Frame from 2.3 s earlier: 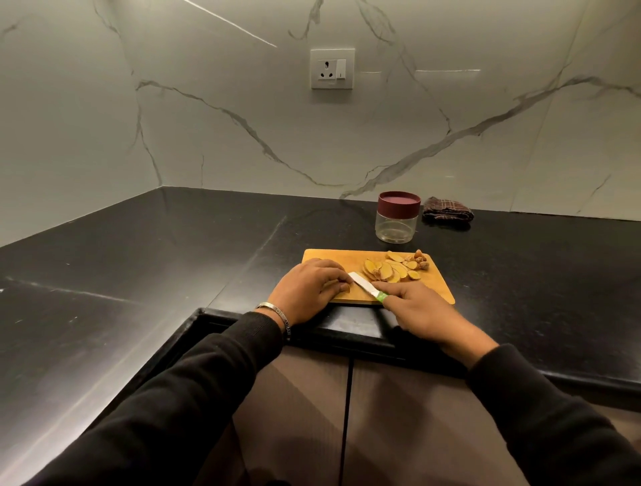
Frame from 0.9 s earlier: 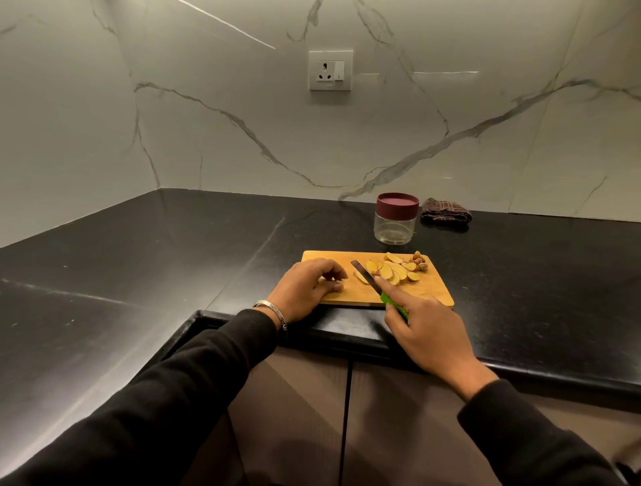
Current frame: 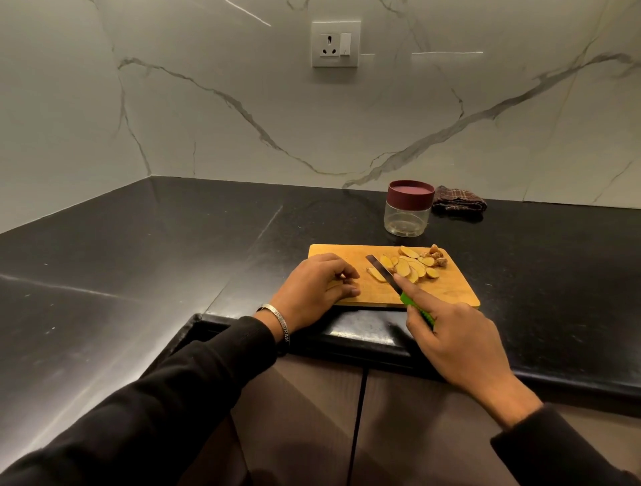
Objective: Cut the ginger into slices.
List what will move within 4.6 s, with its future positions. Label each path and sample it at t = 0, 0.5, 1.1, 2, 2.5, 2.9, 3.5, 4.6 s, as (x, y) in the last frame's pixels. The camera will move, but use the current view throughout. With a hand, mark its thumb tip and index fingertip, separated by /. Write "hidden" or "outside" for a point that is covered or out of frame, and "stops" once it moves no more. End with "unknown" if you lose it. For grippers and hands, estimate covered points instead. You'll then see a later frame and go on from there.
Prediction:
green-handled knife: (399, 291) (398, 291) (397, 292) (374, 302) (378, 299) (377, 304) (377, 304) (364, 298)
left hand: (357, 287)/(357, 273) (354, 277)/(355, 277) (344, 277)/(354, 273) (356, 287)/(356, 277) (356, 290)/(356, 278) (357, 288)/(356, 279) (357, 287)/(360, 278) (348, 287)/(348, 279)
right hand: (407, 306)/(396, 268) (407, 306)/(395, 268) (404, 304)/(391, 269) (375, 299)/(365, 263) (380, 306)/(367, 268) (378, 309)/(366, 270) (376, 305)/(364, 266) (361, 296)/(349, 261)

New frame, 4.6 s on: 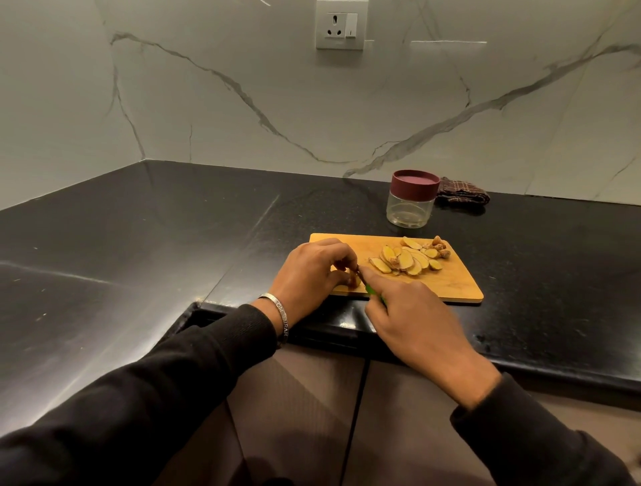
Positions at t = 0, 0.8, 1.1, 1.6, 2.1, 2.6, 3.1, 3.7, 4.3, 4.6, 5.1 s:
green-handled knife: (370, 289) (372, 291) (371, 296) (370, 298) (372, 300) (370, 309) (392, 318) (389, 307) (399, 295) (391, 297) (380, 297)
left hand: (351, 277)/(352, 269) (353, 272)/(359, 271) (351, 271)/(355, 270) (353, 272)/(357, 269) (354, 276)/(358, 271) (352, 273)/(357, 269) (353, 273)/(357, 268) (352, 272)/(361, 265) (353, 271)/(368, 264) (350, 271)/(358, 273) (356, 278)/(362, 275)
right hand: (367, 286)/(355, 251) (368, 286)/(358, 249) (366, 290)/(357, 249) (369, 298)/(364, 252) (371, 298)/(364, 255) (368, 308)/(362, 262) (398, 327)/(380, 282) (394, 310)/(377, 268) (401, 297)/(387, 258) (394, 298)/(382, 257) (380, 294)/(371, 253)

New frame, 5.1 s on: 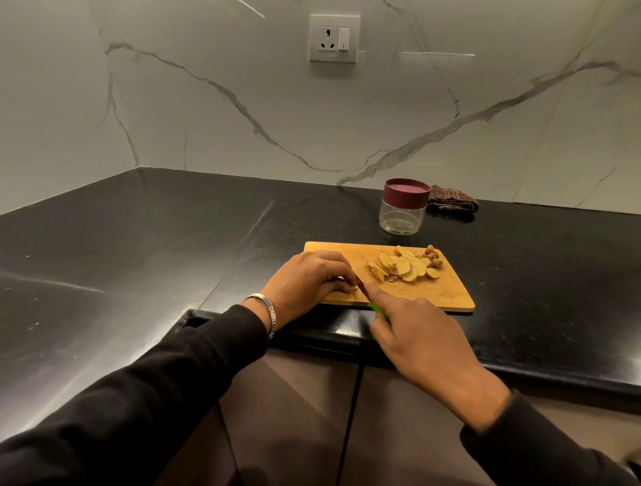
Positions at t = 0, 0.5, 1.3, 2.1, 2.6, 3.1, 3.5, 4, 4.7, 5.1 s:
green-handled knife: (373, 304) (366, 303) (365, 302) (360, 297) (364, 300) (367, 301) (366, 299) (370, 301) (366, 304) (365, 299)
left hand: (350, 284)/(355, 282) (348, 285)/(354, 282) (348, 284)/(352, 283) (349, 283)/(357, 273) (350, 281)/(358, 275) (350, 281)/(354, 267) (350, 282)/(362, 271) (348, 280)/(351, 279) stops
right hand: (373, 300)/(364, 260) (362, 297)/(355, 259) (372, 315)/(366, 269) (377, 317)/(362, 264) (374, 315)/(364, 266) (382, 319)/(368, 266) (385, 314)/(368, 265) (371, 304)/(359, 264) (364, 303)/(352, 263) (396, 326)/(373, 274)

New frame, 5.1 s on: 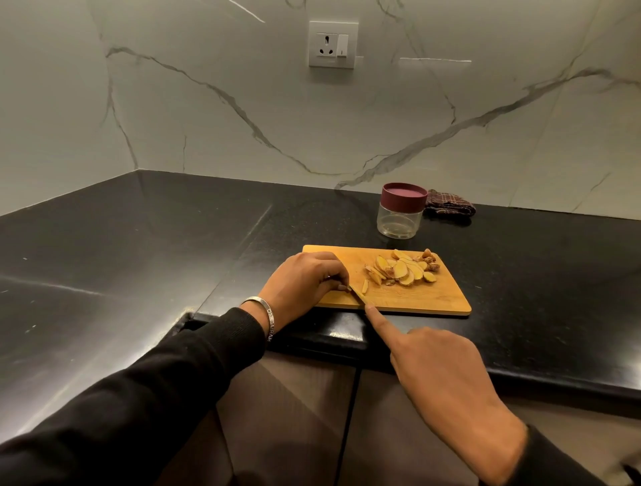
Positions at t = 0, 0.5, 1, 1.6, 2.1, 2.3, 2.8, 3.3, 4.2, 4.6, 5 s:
green-handled knife: (363, 303) (361, 303) (368, 304) (361, 304) (362, 306) (364, 309) (366, 310) (350, 301) (376, 306) stops
pile of ginger slices: (401, 269) (401, 269) (401, 269) (401, 269) (401, 269) (401, 269) (401, 269) (401, 269) (404, 270) (406, 271) (419, 273)
left hand: (343, 282)/(347, 281) (343, 284)/(360, 279) (344, 282)/(348, 282) (342, 281)/(347, 281) (339, 279)/(343, 280) (342, 279)/(347, 279) (341, 275)/(356, 265) (335, 256)/(339, 250) (372, 274)/(401, 258) (385, 275)/(428, 271) (418, 290)/(440, 276)
right hand: (393, 330)/(370, 277) (388, 332)/(367, 279) (371, 309)/(360, 268) (359, 302)/(349, 263) (385, 335)/(369, 281) (406, 341)/(374, 288) (391, 335)/(376, 283) (367, 316)/(357, 271) (380, 308)/(366, 271) (378, 306)/(369, 268) (376, 310)/(366, 277)

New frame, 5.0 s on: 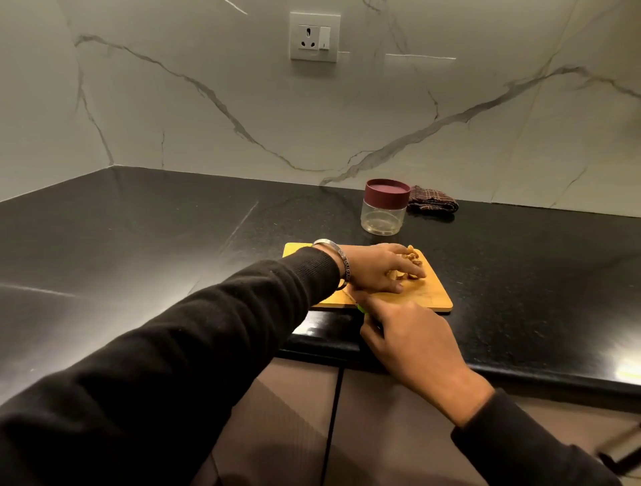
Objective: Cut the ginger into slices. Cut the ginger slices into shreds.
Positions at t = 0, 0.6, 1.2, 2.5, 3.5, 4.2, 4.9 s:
green-handled knife: (357, 303) (353, 299) (354, 299) (355, 300) (352, 297) (368, 295) (381, 293)
pile of ginger slices: (401, 271) (382, 263) (367, 258) hidden (345, 248) (330, 252) (330, 252)
left hand: (400, 287)/(423, 273) (383, 271)/(396, 265) (368, 265)/(379, 262) (388, 256)/(383, 243) (350, 254)/(358, 248) (317, 237)/(314, 238) (314, 266)/(315, 263)
right hand: (357, 309)/(347, 275) (360, 308)/(349, 267) (361, 306)/(347, 263) (360, 306)/(350, 264) (361, 304)/(349, 265) (379, 301)/(367, 263) (391, 297)/(378, 260)

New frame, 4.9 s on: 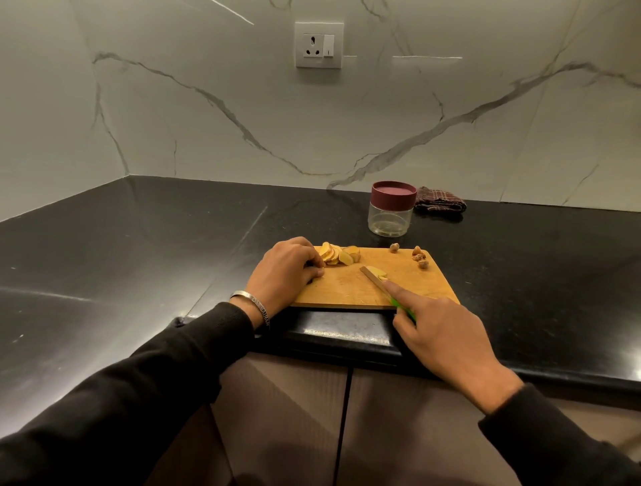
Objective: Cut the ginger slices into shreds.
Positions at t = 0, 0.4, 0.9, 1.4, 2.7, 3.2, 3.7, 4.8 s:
green-handled knife: (388, 294) (387, 293) (387, 294) (390, 291) (378, 300) (377, 310) (379, 307) (375, 302)
ginger slice: (317, 271) (321, 273) (338, 282) (336, 276) (350, 285) stops
left hand: (322, 268)/(323, 265) (331, 274)/(332, 273) (345, 278)/(342, 277) (336, 274)/(342, 268) (348, 281)/(351, 279) (349, 280)/(351, 275) (349, 279)/(355, 277) (353, 281)/(357, 279)
right hand: (397, 297)/(384, 261) (396, 296)/(383, 259) (395, 297)/(384, 261) (397, 296)/(386, 260) (383, 300)/(373, 263) (380, 314)/(368, 275) (383, 309)/(374, 268) (377, 303)/(362, 267)

